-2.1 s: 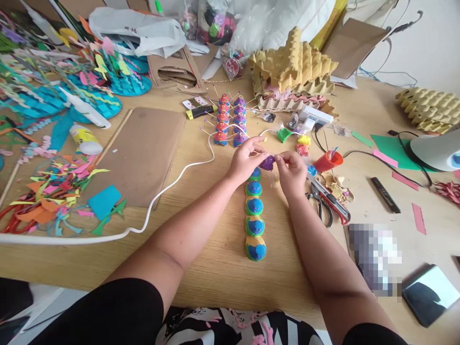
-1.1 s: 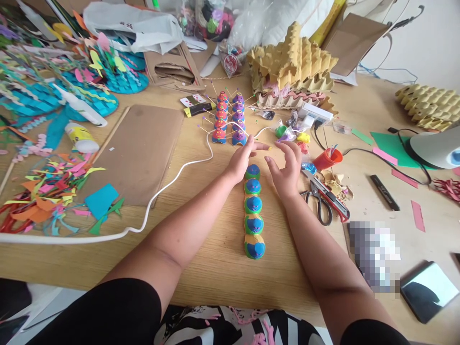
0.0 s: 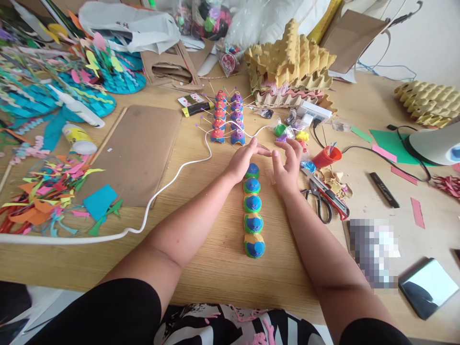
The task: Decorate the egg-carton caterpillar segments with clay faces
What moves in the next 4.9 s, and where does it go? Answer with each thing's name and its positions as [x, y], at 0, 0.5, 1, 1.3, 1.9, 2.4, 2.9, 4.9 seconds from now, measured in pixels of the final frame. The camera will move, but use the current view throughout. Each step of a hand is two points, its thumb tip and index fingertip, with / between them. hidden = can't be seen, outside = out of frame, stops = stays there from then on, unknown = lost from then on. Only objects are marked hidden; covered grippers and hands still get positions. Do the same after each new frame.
left hand: [255, 134]/[271, 158] [248, 131]/[270, 154] [251, 131]/[271, 157] [252, 132]/[271, 155] [253, 132]/[271, 157] [252, 132]/[269, 158] [251, 132]/[269, 155] [244, 129]/[255, 138]
right hand: [274, 152]/[274, 144] [276, 152]/[274, 144] [268, 154]/[272, 144] [263, 156]/[272, 143] [271, 153]/[277, 142] [260, 157]/[274, 142] [269, 153]/[278, 142] [262, 160]/[256, 163]

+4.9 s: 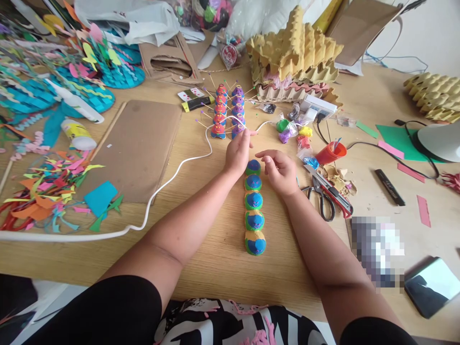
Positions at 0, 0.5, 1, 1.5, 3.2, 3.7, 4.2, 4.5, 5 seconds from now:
blue and green egg-carton caterpillar: [254, 205] [253, 199] [254, 193] stops
left hand: [246, 124]/[257, 133] [244, 125]/[255, 131] [266, 140]/[264, 133] [272, 157]/[270, 156] [249, 135]/[251, 123] [252, 134]/[247, 120] [255, 135]/[254, 123] [257, 132]/[253, 123] [254, 133]/[254, 131]
right hand: [264, 156]/[257, 159] [256, 160]/[251, 163] [301, 136]/[282, 139] [300, 138]/[289, 146] [263, 150]/[263, 159] [229, 195]/[228, 191] [244, 161]/[251, 160] [274, 145]/[271, 149] [289, 155]/[281, 164]

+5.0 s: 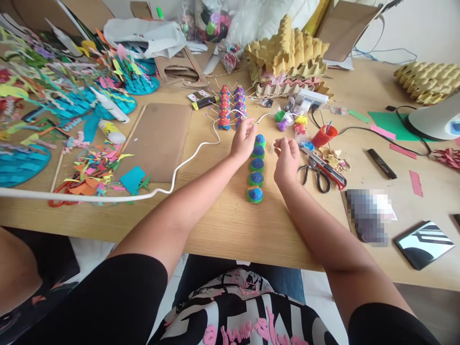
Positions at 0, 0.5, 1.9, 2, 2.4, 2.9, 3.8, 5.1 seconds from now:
left hand: [256, 122]/[255, 121] [247, 139]/[249, 136] [270, 152]/[270, 150] [271, 153]/[269, 151] [269, 149]/[267, 151] [267, 147]/[268, 148] [265, 145]/[261, 147] [258, 142]/[257, 149]
right hand: [285, 135]/[280, 145] [277, 142]/[274, 151] [274, 145]/[268, 159] [274, 145]/[267, 159] [274, 146]/[266, 156] [271, 148]/[267, 155] [274, 147]/[273, 154] [273, 144]/[271, 154]

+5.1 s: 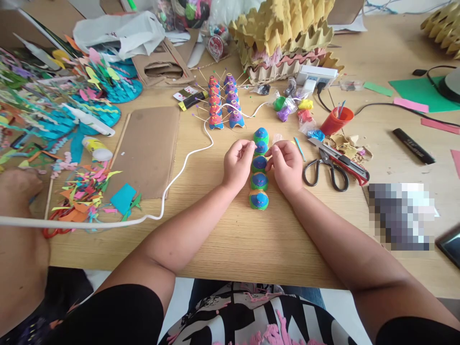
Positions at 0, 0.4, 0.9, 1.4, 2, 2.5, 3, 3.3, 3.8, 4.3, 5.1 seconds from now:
blue and green egg-carton caterpillar: [259, 168] [262, 161] [263, 153] [262, 149] [261, 144] stops
left hand: [254, 141]/[254, 149] [255, 141]/[255, 149] [258, 142]/[256, 146] [261, 145]/[259, 150] [259, 144]/[258, 146] [256, 137]/[254, 139] [246, 130]/[247, 135] [246, 131]/[248, 136] [247, 132]/[249, 136] [248, 132]/[249, 136] [252, 132]/[252, 137]
right hand: [272, 143]/[272, 153] [273, 139]/[272, 149] [279, 138]/[278, 148] [274, 138]/[274, 150] [276, 137]/[275, 149] [276, 136]/[275, 149] [275, 137]/[274, 149] [279, 137]/[279, 152] [294, 140]/[303, 148] [289, 137]/[293, 143] [305, 150]/[302, 152]

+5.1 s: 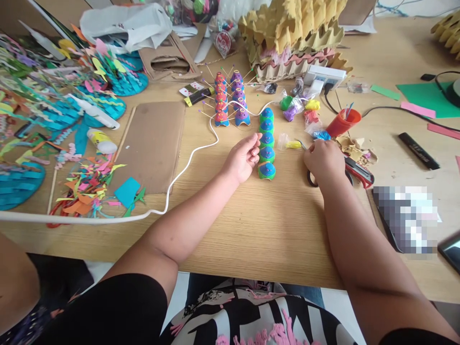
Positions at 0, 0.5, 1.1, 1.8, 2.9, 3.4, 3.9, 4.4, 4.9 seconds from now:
thin teal sculpting tool: [305, 148] [294, 131] [291, 147] [290, 145] [291, 146] [291, 145] [291, 145] [292, 144] [303, 135]
left hand: [259, 130]/[259, 135] [259, 131]/[259, 136] [263, 131]/[262, 140] [262, 131]/[262, 141] [251, 121]/[263, 141] [250, 123]/[263, 140] [250, 121]/[263, 139] [255, 130]/[260, 136] [272, 175]/[280, 156]
right hand: [310, 150]/[307, 152] [282, 131]/[294, 140] [276, 140]/[288, 146] [279, 139]/[284, 147] [280, 141]/[283, 148] [279, 141]/[284, 147] [281, 139]/[284, 147] [282, 139]/[287, 146] [298, 129]/[303, 140]

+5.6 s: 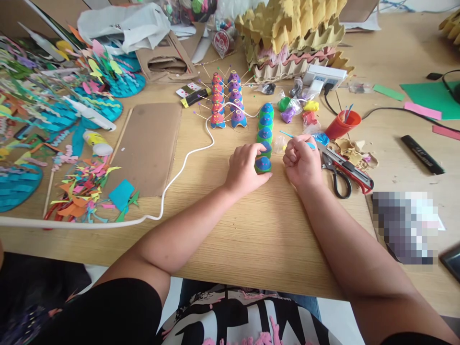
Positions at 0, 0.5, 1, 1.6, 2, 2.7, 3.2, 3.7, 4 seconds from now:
thin teal sculpting tool: [298, 140] [291, 145] [285, 151] [285, 149] [285, 150] [285, 148] [285, 149] [290, 150] [291, 150]
left hand: [266, 172]/[265, 151] [266, 165]/[263, 149] [270, 160]/[262, 143] [268, 159]/[262, 139] stops
right hand: [293, 134]/[300, 143] [283, 140]/[288, 147] [272, 148]/[280, 154] [274, 146]/[283, 151] [275, 146]/[284, 150] [275, 144]/[283, 150] [276, 145]/[284, 150] [277, 142]/[284, 152] [272, 147]/[277, 153]

